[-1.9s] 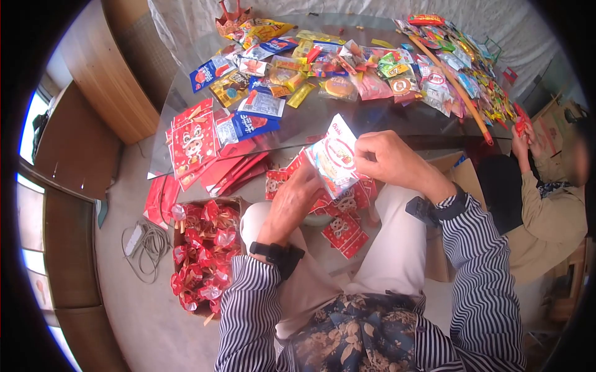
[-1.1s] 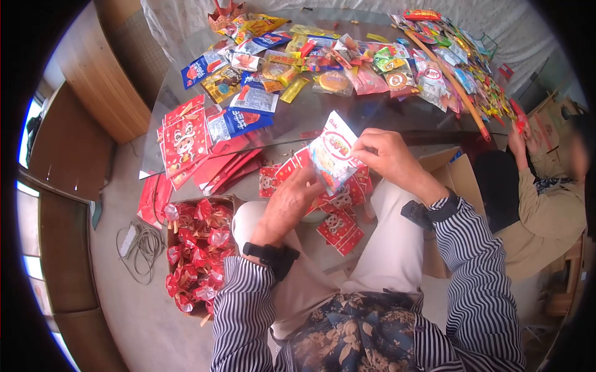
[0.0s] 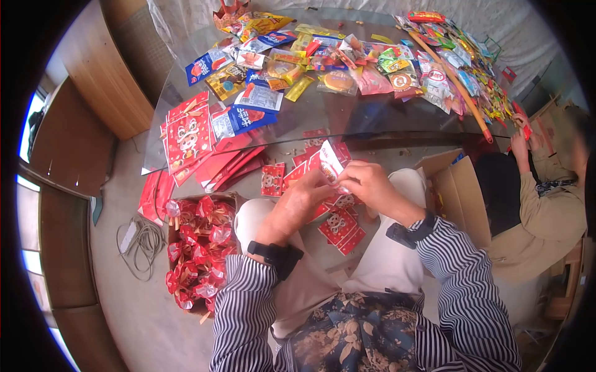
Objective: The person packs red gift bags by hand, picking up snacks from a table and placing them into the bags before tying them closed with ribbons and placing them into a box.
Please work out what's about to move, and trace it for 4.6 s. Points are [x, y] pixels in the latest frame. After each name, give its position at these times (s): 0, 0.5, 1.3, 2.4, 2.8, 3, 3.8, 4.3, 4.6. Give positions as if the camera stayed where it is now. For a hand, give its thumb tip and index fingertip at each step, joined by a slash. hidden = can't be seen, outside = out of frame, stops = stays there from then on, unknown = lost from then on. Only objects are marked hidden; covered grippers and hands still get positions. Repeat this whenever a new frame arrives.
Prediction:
red patterned gift bag: [309, 173] [312, 170] [325, 176] [330, 177] [331, 177] [326, 172] [302, 181] [340, 181] [352, 180]
white snack packet with red logo: [332, 164] [334, 170] [334, 179] [342, 183] [342, 183] [337, 173] [340, 175] [343, 177] [351, 177]
left hand: [325, 200]/[332, 194] [325, 200]/[332, 194] [325, 195]/[334, 179] [328, 174]/[321, 176] [328, 175]/[320, 179] [330, 176]/[323, 178] [353, 199]/[350, 195] [327, 179]/[322, 179] [336, 194]/[349, 185]
right hand: [344, 183]/[344, 180] [342, 165]/[347, 162] [339, 172]/[341, 172] [347, 173]/[353, 169] [348, 178]/[354, 170] [341, 190]/[345, 179] [341, 190]/[337, 174] [359, 172]/[353, 168] [360, 174]/[358, 169]

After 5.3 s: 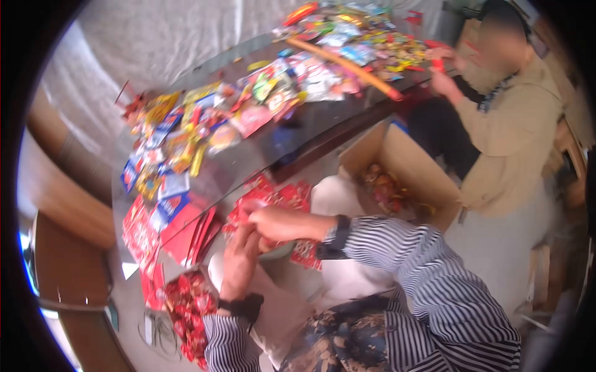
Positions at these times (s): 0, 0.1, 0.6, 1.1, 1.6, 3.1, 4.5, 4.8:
red patterned gift bag: [250, 223] [247, 221] [241, 232] [230, 226] [224, 228] [232, 230] [243, 230] [241, 230]
long yellow snack packet: [197, 160] [197, 160] [197, 160] [197, 160] [197, 160] [230, 220] [242, 218] [241, 229]
left hand: [257, 243]/[261, 232] [256, 247]/[261, 235] [247, 254]/[249, 244] [234, 246]/[230, 242] [231, 252]/[228, 245] [237, 250]/[235, 241] [243, 252]/[245, 241] [243, 252]/[247, 240]
right hand: [259, 224]/[253, 229] [258, 228]/[255, 232] [252, 233]/[250, 234] [249, 175]/[243, 172] [200, 164]/[179, 153] [234, 221]/[231, 211] [250, 218]/[246, 209] [249, 225]/[244, 216]

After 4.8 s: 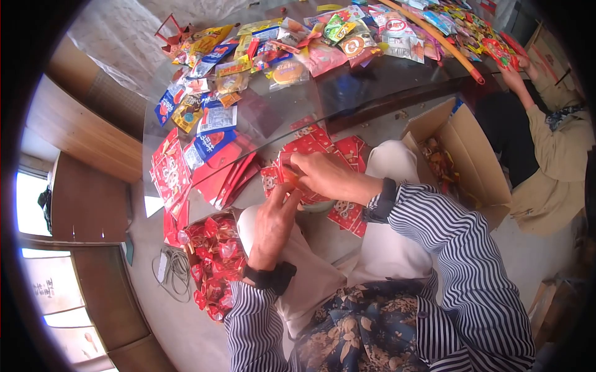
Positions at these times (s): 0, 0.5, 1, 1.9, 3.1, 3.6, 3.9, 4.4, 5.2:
red patterned gift bag: [294, 180] [297, 173] [295, 175] [296, 169] [298, 185] [297, 185] [309, 187] [277, 161] [269, 168]
left hand: [292, 207]/[300, 193] [292, 207]/[298, 196] [296, 208]/[300, 197] [292, 209]/[295, 197] [302, 214]/[306, 200] [295, 212]/[302, 203] [293, 210]/[297, 200] [275, 181]/[273, 175] [271, 188]/[268, 183]
right hand: [303, 176]/[299, 165] [305, 154]/[306, 146] [306, 162]/[312, 158] [314, 147]/[315, 144] [316, 189]/[308, 189] [311, 189]/[309, 187] [303, 156]/[295, 153] [325, 143]/[318, 142] [430, 25]/[422, 10]

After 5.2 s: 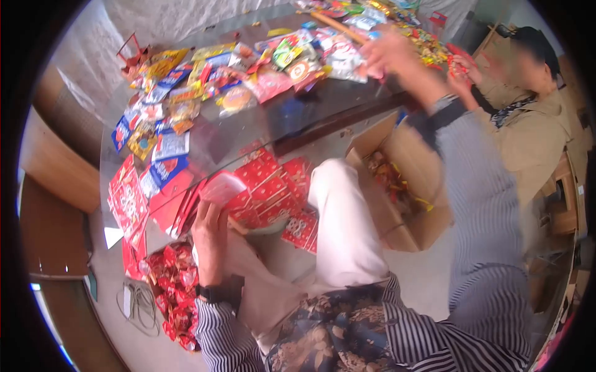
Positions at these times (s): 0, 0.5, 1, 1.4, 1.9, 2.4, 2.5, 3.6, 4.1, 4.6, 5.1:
red patterned gift bag: [222, 193] [215, 202] [200, 207] [199, 216] [199, 209] [204, 202] [205, 204] [226, 209] [219, 205] [217, 210] [218, 195]
yellow-orange snack packet: [184, 94] [184, 94] [184, 94] [184, 94] [184, 94] [184, 88] [178, 85] [226, 196] hidden hidden hidden
left hand: [225, 212]/[222, 207] [220, 219]/[218, 215] [209, 226]/[206, 221] [207, 233]/[201, 228] [208, 227]/[202, 224] [211, 224]/[206, 220] [212, 225]/[207, 219] [225, 234]/[224, 221] [226, 234]/[225, 222] [220, 223]/[218, 217] [217, 181]/[210, 182]
right hand: [371, 47]/[366, 33] [246, 118]/[244, 118] [192, 118]/[189, 100] [294, 47]/[291, 39] [201, 124]/[191, 111] [201, 104]/[196, 95] [197, 104]/[193, 96] [244, 206]/[247, 203] [245, 217]/[240, 211] [218, 194]/[214, 195] [249, 184]/[251, 188]

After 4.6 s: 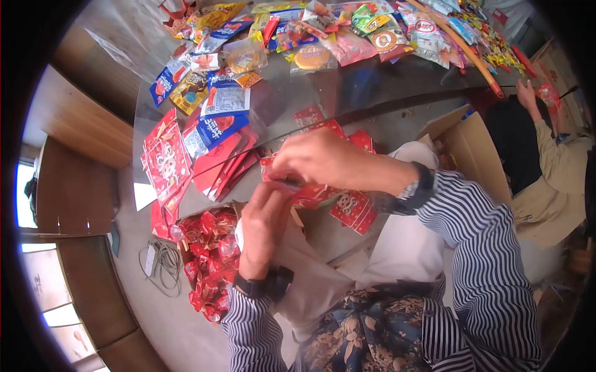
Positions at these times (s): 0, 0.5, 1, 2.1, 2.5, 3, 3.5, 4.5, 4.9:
red patterned gift bag: [289, 184] [291, 166] [307, 157] [313, 154] [314, 154] [313, 155] [325, 158] [327, 160] [330, 154]
left hand: [289, 199]/[288, 192] [294, 149]/[284, 149] [310, 138]/[302, 135] [314, 143]/[326, 145] [310, 144]/[321, 145] [314, 144]/[325, 144] [324, 154]/[329, 155] [318, 145]/[327, 156] [318, 151]/[321, 162]
right hand: [294, 165]/[287, 165] [331, 158]/[328, 161] [316, 163]/[314, 177] [330, 167]/[326, 176] [334, 149]/[319, 165] [326, 180]/[332, 192] [343, 199]/[347, 201] [354, 155]/[357, 143] [346, 164]/[341, 138]

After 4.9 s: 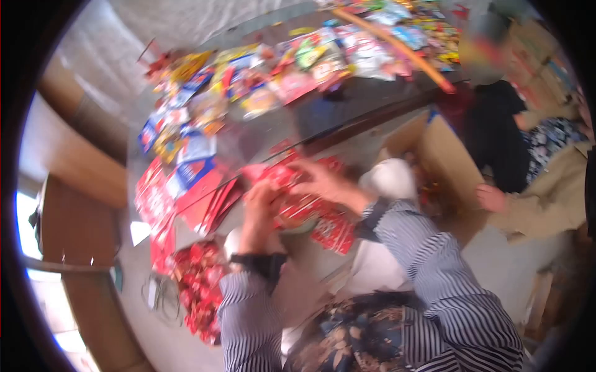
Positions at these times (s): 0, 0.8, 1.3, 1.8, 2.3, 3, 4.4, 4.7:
red patterned gift bag: [277, 184] [292, 190] [266, 177] [269, 180] [270, 184] [253, 188] [274, 183] [276, 184]
left hand: [268, 183]/[271, 192] [288, 189]/[292, 198] [265, 172]/[276, 174] [267, 174]/[277, 176] [264, 174]/[271, 175] [282, 183]/[284, 181] [273, 178]/[279, 185] [273, 183]/[277, 185]
right hand: [291, 191]/[285, 169] [305, 189]/[303, 177] [292, 182]/[289, 183] [281, 181]/[280, 189] [291, 200]/[294, 207] [273, 172]/[260, 160] [285, 184]/[283, 190] [289, 205]/[291, 204]

